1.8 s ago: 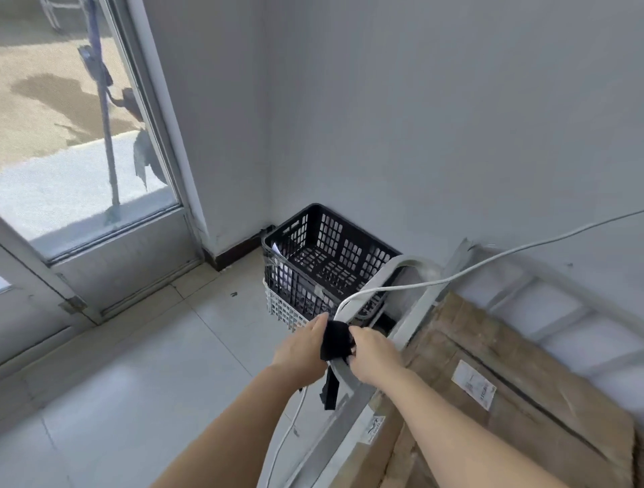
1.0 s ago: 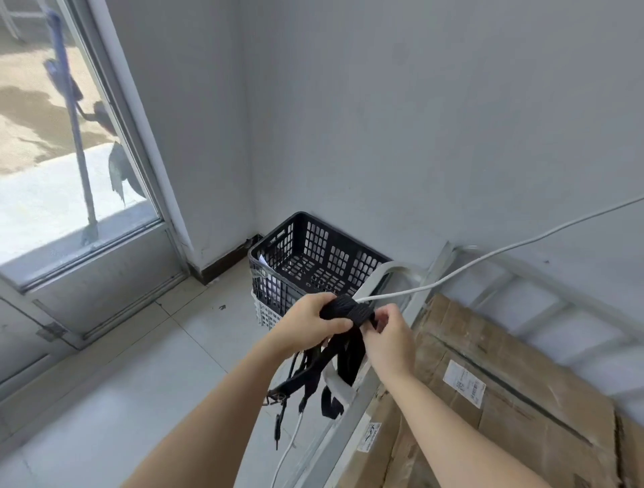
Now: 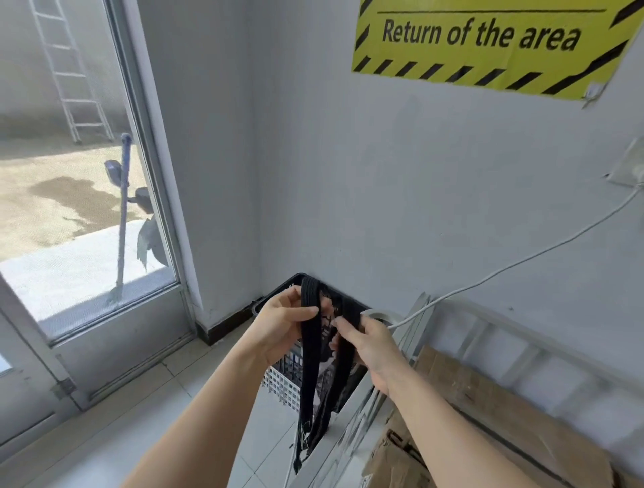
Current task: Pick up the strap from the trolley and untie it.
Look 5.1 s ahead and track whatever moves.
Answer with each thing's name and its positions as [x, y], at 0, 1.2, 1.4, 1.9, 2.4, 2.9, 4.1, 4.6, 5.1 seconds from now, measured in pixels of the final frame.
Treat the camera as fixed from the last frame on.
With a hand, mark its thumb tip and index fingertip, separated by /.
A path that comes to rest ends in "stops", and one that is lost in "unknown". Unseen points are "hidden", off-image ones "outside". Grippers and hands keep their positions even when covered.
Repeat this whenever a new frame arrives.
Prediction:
black elastic strap with hooks: [311, 327] [263, 312] [236, 301] [223, 290] [287, 335] [276, 352] [223, 302] [248, 332] [265, 351]
black elastic strap with hooks: [345, 342] [302, 320] [326, 305] [351, 307] [306, 333] [322, 339] [353, 325] [343, 369] [325, 388]
left hand: [317, 314]/[321, 298] [264, 322]/[268, 298] [229, 298]/[227, 278] [207, 285]/[214, 266] [297, 305]/[290, 295] [296, 335]/[291, 324] [210, 269]/[216, 279] [244, 284]/[249, 290] [268, 306]/[271, 312]
right hand: [334, 320]/[331, 325] [287, 305]/[294, 315] [325, 292]/[320, 296] [354, 292]/[350, 295] [291, 299]/[297, 309] [311, 325]/[313, 310] [362, 297]/[362, 298] [361, 341]/[355, 339] [345, 368]/[356, 365]

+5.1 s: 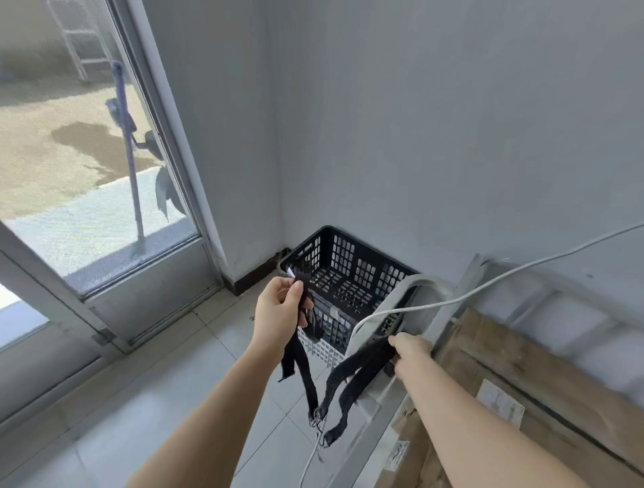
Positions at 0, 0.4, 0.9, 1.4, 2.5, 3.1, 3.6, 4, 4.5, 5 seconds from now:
black elastic strap with hooks: [295, 337] [294, 332] [293, 308] [231, 208] outside outside outside outside outside outside
black elastic strap with hooks: [362, 365] [348, 379] stops
left hand: [296, 282]/[301, 290] [301, 286]/[304, 292] [294, 250]/[295, 261] [93, 70]/[97, 86] outside outside outside outside outside outside
right hand: [385, 344]/[397, 339] [370, 362]/[368, 370] [337, 339]/[330, 340] [317, 297]/[313, 329] outside outside outside outside outside outside

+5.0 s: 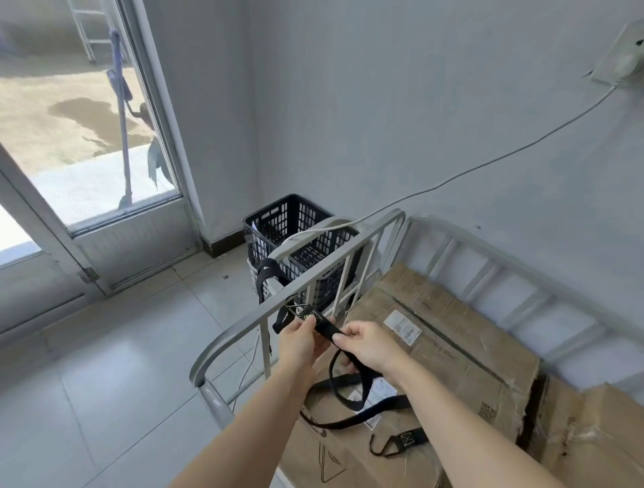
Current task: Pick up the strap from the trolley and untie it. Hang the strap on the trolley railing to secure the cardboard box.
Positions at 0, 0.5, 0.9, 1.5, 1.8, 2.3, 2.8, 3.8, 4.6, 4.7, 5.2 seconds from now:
black elastic strap with hooks: [354, 387] [348, 393] [350, 389] [408, 404] outside outside outside hidden outside outside outside
left hand: [313, 320]/[323, 323] [272, 357]/[271, 354] [282, 348]/[284, 347] [378, 375]/[379, 373] [512, 451]/[470, 448] outside outside unknown
right hand: [334, 334]/[337, 344] [332, 376]/[337, 386] [334, 382]/[339, 393] [443, 419]/[464, 450] outside outside outside unknown

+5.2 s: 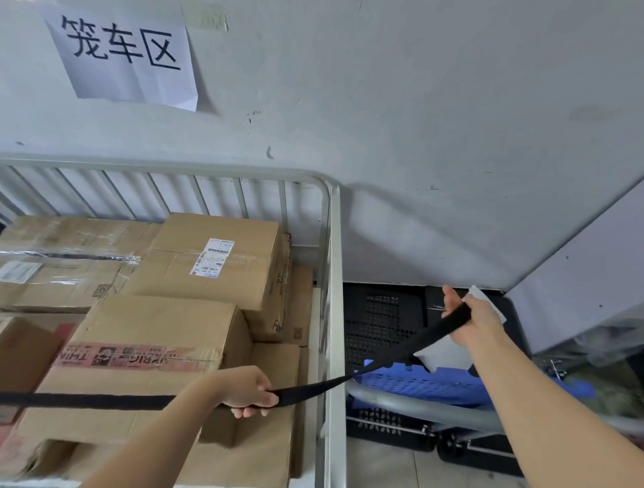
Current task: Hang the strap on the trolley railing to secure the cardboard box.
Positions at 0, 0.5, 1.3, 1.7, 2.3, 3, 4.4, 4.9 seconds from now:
black elastic strap with hooks: [274, 398] [286, 380] [287, 379] [279, 393] [273, 408] [265, 431] [184, 372] [122, 366]
left hand: [279, 396]/[266, 411] [289, 376]/[281, 394] [288, 376]/[280, 395] [283, 390]/[277, 407] [281, 400]/[275, 418] [315, 359]/[318, 356] [173, 258]/[176, 263] [145, 248]/[149, 253]
right hand: [462, 299]/[457, 295] [448, 328]/[437, 323] [437, 353]/[432, 356] [430, 305]/[431, 320] [394, 354]/[386, 357] [365, 359]/[355, 363] [206, 283]/[204, 296] [157, 253]/[146, 260]

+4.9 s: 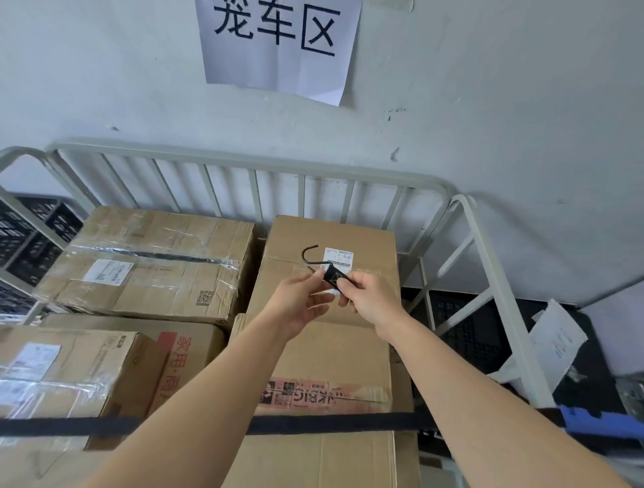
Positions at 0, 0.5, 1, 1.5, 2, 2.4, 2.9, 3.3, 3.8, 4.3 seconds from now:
black elastic strap with hooks: [337, 424] [327, 443] [279, 226] [272, 217] [279, 218] [341, 265] [53, 396] stops
left hand: [323, 274]/[330, 280] [307, 237]/[307, 240] [259, 204]/[257, 202] [250, 198]/[248, 196] [260, 198]/[258, 199] [250, 207]/[251, 207] [220, 241]/[218, 233] [130, 280]/[128, 267] outside outside
right hand: [340, 281]/[336, 291] [318, 239]/[315, 253] [269, 207]/[265, 216] [258, 200]/[254, 206] [268, 203]/[263, 209] [271, 213]/[278, 208] [275, 247]/[287, 234] [220, 277]/[230, 253] [1, 386]/[25, 329] outside

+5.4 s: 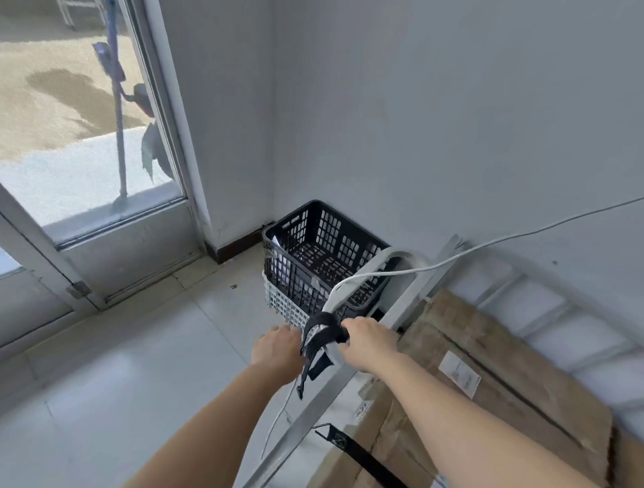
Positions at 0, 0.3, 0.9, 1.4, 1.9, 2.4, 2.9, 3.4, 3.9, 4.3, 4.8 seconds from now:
black elastic strap with hooks: [322, 334] [325, 331] [367, 249] [461, 257] [336, 320] [309, 304] [377, 319] outside outside outside outside
left hand: [304, 353]/[297, 334] [320, 342]/[319, 320] [327, 262]/[329, 261] [359, 251]/[378, 263] [303, 282]/[340, 274] [319, 243]/[330, 249] [412, 282]/[431, 283] outside outside outside outside
right hand: [341, 339]/[346, 329] [340, 330]/[334, 322] [388, 254]/[406, 260] [591, 346]/outside [385, 372]/[367, 382] [342, 354]/[348, 372] [483, 376]/[468, 376] outside outside outside outside

